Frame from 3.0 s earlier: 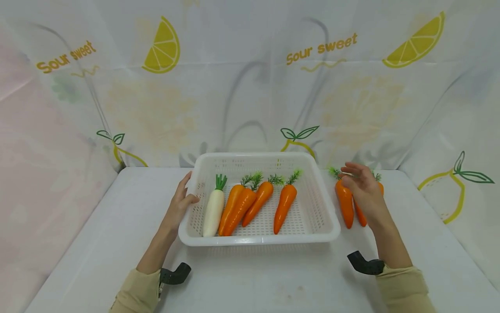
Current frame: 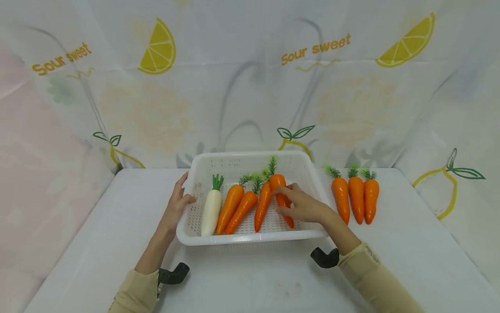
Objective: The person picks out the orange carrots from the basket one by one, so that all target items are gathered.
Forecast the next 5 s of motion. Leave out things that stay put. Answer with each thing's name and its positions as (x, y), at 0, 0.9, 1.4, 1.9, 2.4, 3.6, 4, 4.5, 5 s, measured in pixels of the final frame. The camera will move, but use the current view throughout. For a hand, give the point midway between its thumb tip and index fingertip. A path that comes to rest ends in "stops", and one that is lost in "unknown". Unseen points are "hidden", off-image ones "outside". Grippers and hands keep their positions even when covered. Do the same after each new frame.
orange toy carrot: (282, 198) (283, 182) (299, 167) (326, 158) (355, 165) hidden (385, 198) (393, 201) (393, 201)
right hand: (270, 204) (274, 191) (289, 178) (319, 164) (352, 165) unknown

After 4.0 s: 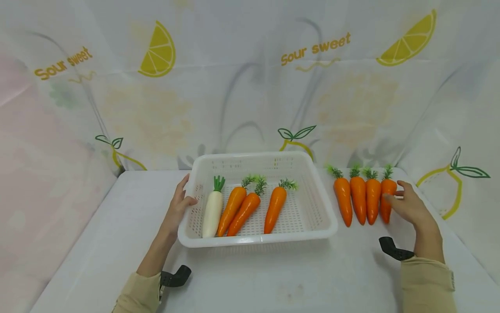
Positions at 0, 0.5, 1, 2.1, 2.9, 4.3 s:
orange toy carrot: (275, 208) (275, 208) (275, 208) (273, 209) (279, 204) (281, 185)
right hand: (390, 188) (353, 174) (325, 176) (271, 212) (273, 221) (282, 193)

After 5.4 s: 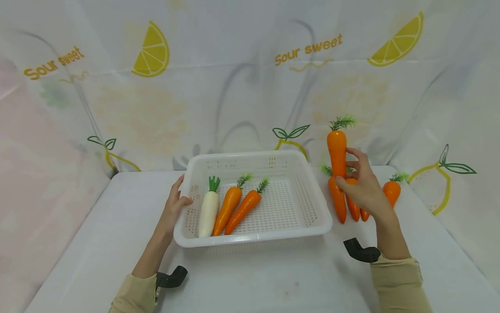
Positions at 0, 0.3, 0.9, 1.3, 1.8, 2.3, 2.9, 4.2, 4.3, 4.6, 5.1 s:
orange toy carrot: (338, 156) (360, 163) (391, 179) (414, 194) (407, 203) (397, 198) (386, 194) (391, 198) stops
right hand: (338, 163) (361, 165) (392, 178) (414, 194) (405, 203) (396, 202) (387, 195) (350, 176) (339, 178) (308, 188) (268, 200)

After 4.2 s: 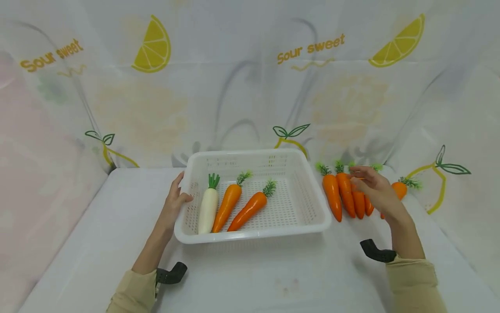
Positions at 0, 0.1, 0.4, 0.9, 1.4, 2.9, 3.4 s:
orange toy carrot: (250, 210) (250, 210) (250, 210) (250, 210) (240, 209) (273, 170) (326, 160)
right hand: (349, 175) (339, 177) (308, 186) (268, 198) (245, 200) (267, 153) (320, 142)

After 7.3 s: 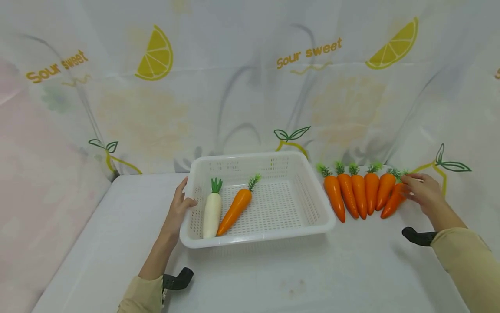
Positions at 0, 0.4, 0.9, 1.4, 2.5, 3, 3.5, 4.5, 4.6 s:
right hand: (398, 176) (376, 162) (336, 165) (303, 181) (241, 213) (235, 216) (237, 214) (240, 206) (238, 202)

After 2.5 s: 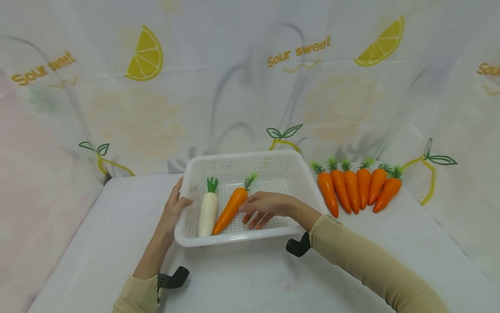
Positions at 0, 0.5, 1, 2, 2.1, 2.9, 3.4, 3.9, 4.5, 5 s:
light orange toy carrot: (231, 209) (230, 209) (229, 209) (238, 204) (237, 202) (257, 186) (292, 179) (344, 178) (383, 195) (396, 208)
right hand: (236, 212) (230, 215) (232, 213) (235, 205) (233, 201) (255, 181) (292, 171) (348, 171) (387, 191) (404, 204)

